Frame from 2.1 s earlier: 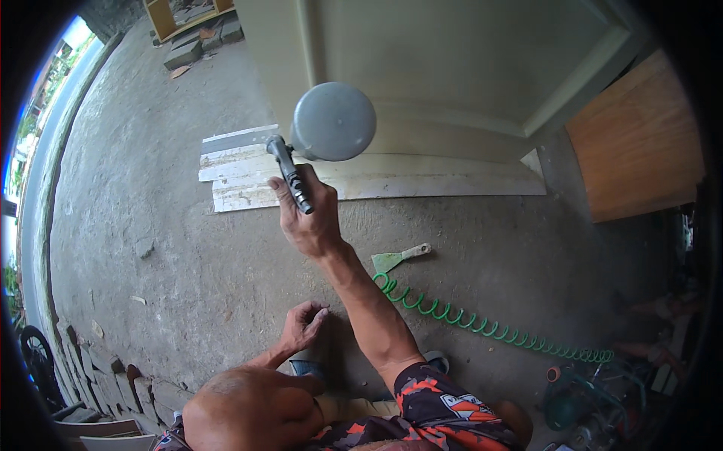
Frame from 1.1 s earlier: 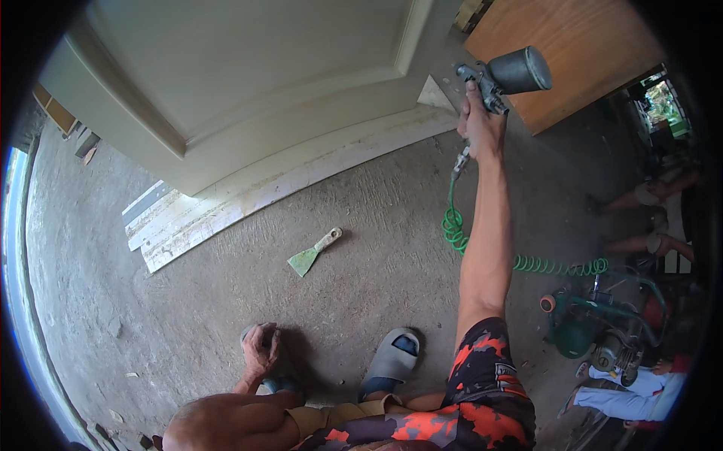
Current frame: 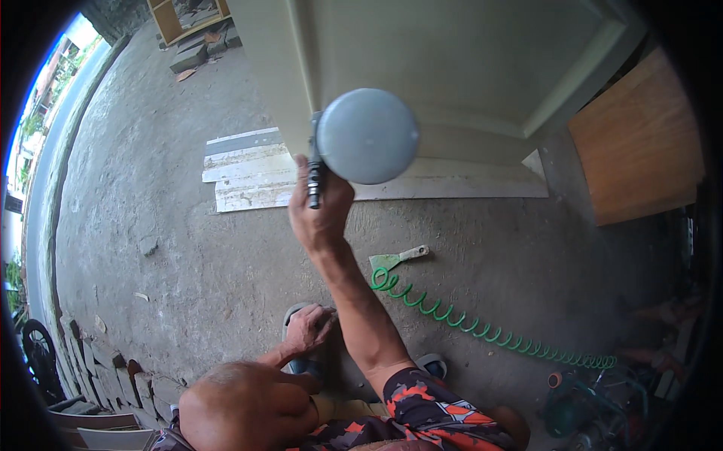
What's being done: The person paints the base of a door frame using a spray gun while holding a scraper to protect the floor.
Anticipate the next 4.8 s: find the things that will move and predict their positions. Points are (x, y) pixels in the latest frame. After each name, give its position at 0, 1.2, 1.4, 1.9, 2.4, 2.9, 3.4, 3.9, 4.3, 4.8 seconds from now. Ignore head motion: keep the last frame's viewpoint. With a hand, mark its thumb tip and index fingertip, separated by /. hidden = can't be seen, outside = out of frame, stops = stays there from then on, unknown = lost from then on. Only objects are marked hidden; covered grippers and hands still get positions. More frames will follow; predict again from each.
metal spray gun with paint cup: (328, 152) (594, 170) (614, 171) (605, 164) (406, 128) (253, 122) (515, 142) (625, 164) (599, 150) (543, 156)
round grey paint cup lid: (368, 135) (635, 174) (651, 175) (647, 171) (471, 115) (245, 73) (582, 125) (661, 164) (638, 134) (556, 121)
green coiled air hose: (480, 329) (566, 324) (577, 335) (574, 322) (503, 326) (486, 311) (517, 308) (546, 308) (581, 334) (572, 343)
right hand: (298, 160)/(304, 162) (573, 165)/(566, 180) (598, 161)/(591, 170) (583, 154)/(574, 171) (363, 141)/(369, 154) (240, 158)/(243, 129) (483, 144)/(477, 156) (606, 155)/(599, 170) (578, 153)/(577, 153) (524, 168)/(532, 177)

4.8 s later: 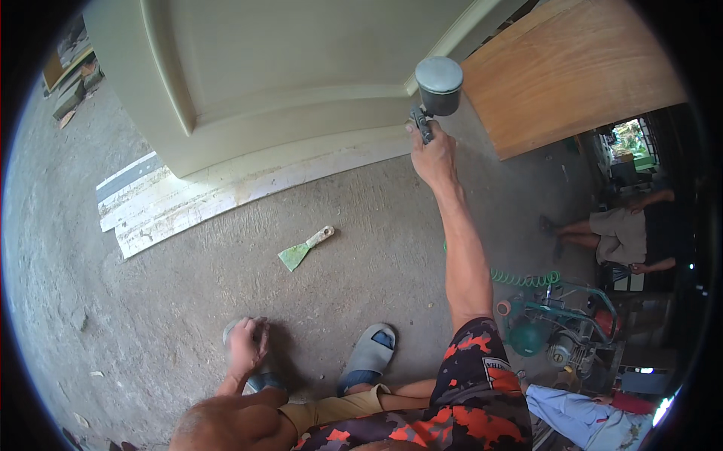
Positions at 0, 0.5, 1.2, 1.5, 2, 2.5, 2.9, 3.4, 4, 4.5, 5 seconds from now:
metal spray gun with paint cup: (429, 110) (505, 31) (537, 20) (487, 65) (436, 119) (399, 119) (258, 125) outside outside (248, 139) (209, 113)
round grey paint cup lid: (439, 74) outside outside (513, 34) (468, 92) (444, 92) (309, 77) hidden hidden (249, 87) (201, 38)
green coiled air hose: (506, 277) (495, 223) (501, 213) (474, 228) (496, 268) (462, 277) (429, 303) (475, 264) (510, 249) (481, 284) (490, 320)
right hand: (412, 126)/(421, 133) (479, 43)/(484, 50) (505, 22)/(508, 32) (462, 75)/(467, 80) (415, 128)/(417, 131) (376, 129)/(374, 144) (233, 139)/(241, 173) outside/(213, 21) (222, 2)/outside (238, 172)/(247, 168) (196, 161)/(205, 153)

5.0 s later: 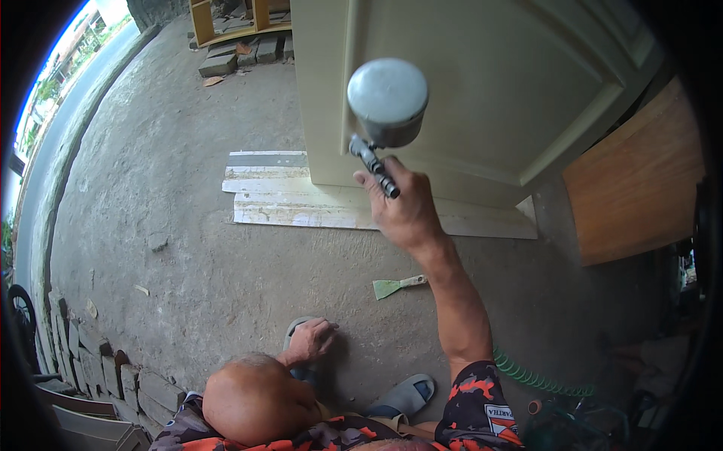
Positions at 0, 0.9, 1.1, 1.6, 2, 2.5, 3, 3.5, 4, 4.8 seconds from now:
metal spray gun with paint cup: (378, 149) (450, 227) (465, 295) (402, 319) (389, 324) (392, 335) (385, 339) (388, 341) (392, 343) (409, 315)
round grey paint cup lid: (387, 90) (485, 191) (490, 273) (402, 301) (377, 303) (399, 315) (403, 323) (403, 326) (400, 321) (427, 294)
green coiled air hose: (525, 377) (503, 341) (553, 354) (545, 381) (527, 385) (515, 370) (515, 371) stops
left hand: (330, 338)/(332, 328) (329, 335)/(323, 334) (326, 338)/(321, 336) (384, 322)/(422, 287) (373, 328)/(414, 314) (371, 322)/(410, 314) (379, 338)/(424, 313) (379, 339)/(423, 313) (377, 336)/(420, 315) (373, 295)/(374, 282)
right hand: (358, 179)/(365, 177) (434, 249)/(434, 247) (451, 309)/(453, 307) (405, 346)/(404, 330) (372, 349)/(375, 345) (379, 356)/(378, 345) (385, 360)/(382, 345) (388, 360)/(382, 345) (383, 361)/(379, 340) (393, 334)/(400, 319)

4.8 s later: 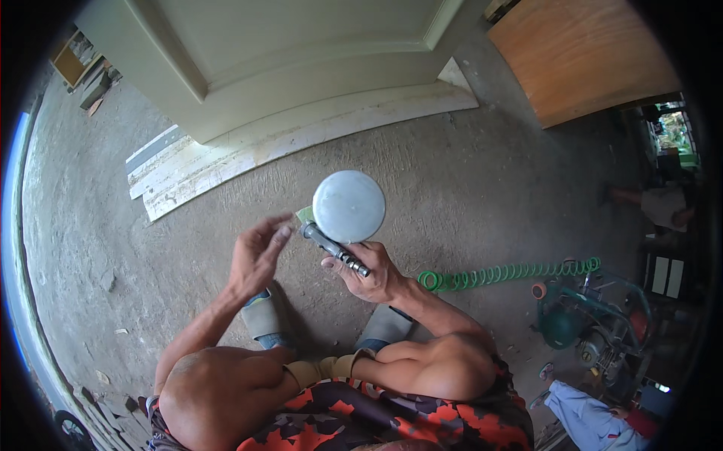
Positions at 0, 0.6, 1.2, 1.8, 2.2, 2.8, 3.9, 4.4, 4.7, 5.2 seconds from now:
round grey paint cup lid: (349, 206) (348, 205) (339, 221) (347, 217) (346, 217) (345, 219) (338, 219) stops
left hand: (287, 231)/(289, 216) (295, 237)/(304, 229) (293, 237)/(297, 246) stops

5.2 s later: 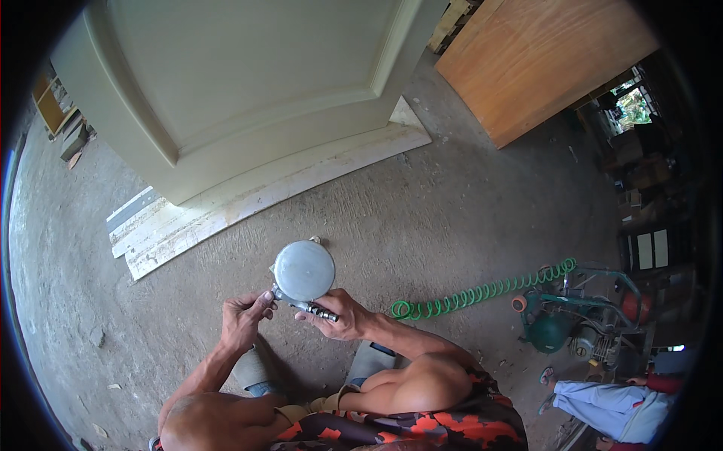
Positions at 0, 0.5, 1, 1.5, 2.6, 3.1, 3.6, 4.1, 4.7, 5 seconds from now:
metal spray gun with paint cup: (305, 297) (304, 296) (305, 296) (306, 296) (309, 288) (309, 293) (315, 283) (379, 205) (450, 116) (414, 113)
round grey paint cup lid: (304, 271) (303, 270) (304, 270) (309, 269) (326, 264) (320, 268) (330, 256) (425, 168) (493, 101) (459, 93)
green coiled air hose: (474, 294) (476, 294) (474, 295) (474, 294) (464, 302) (464, 297) (466, 296) (486, 290) (487, 259) (475, 264)
left hand: (268, 296)/(275, 299) (267, 295)/(275, 299) (268, 296)/(276, 298) (269, 295)/(276, 298) (274, 295)/(280, 294) (271, 295)/(278, 295) (262, 289)/(267, 278) (259, 320)/(255, 326) (277, 355)/(269, 354) (278, 354)/(270, 354)
right hand: (302, 317)/(297, 300) (303, 318)/(295, 300) (301, 319)/(296, 300) (303, 319)/(300, 303) (302, 313)/(309, 307) (307, 314)/(304, 305) (305, 308)/(306, 297) (364, 234)/(363, 237) (426, 116)/(418, 130) (394, 114)/(394, 132)

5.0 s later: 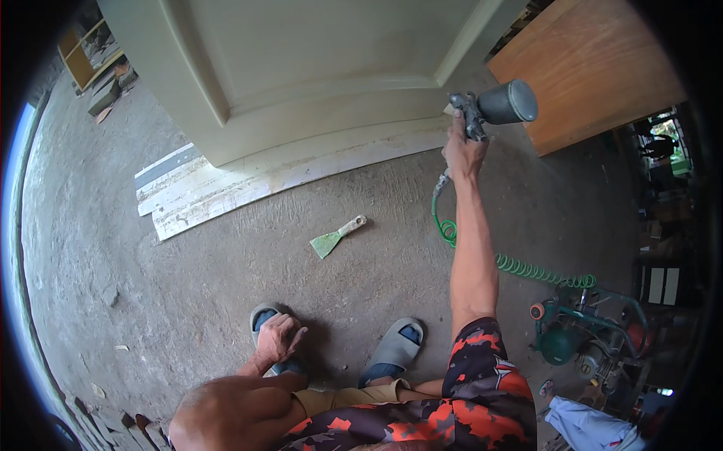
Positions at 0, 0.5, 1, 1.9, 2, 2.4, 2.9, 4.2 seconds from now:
metal spray gun with paint cup: (478, 112) (352, 120) (236, 150) (465, 115) (480, 113) (504, 116) (353, 104) (513, 93)
round grey paint cup lid: (523, 100) (406, 84) (272, 94) (513, 100) (527, 101) (549, 109) (418, 65) (562, 83)
green coiled air hose: (514, 266) (470, 279) (438, 277) (504, 270) (513, 268) (523, 266) (474, 265) (528, 259)
right hand: (459, 109)/(455, 125) (321, 135)/(325, 138) (214, 183)/(228, 186) (437, 122)/(435, 122) (454, 118)/(452, 115) (485, 110)/(479, 123) (318, 123)/(326, 132) (487, 94)/(482, 97)

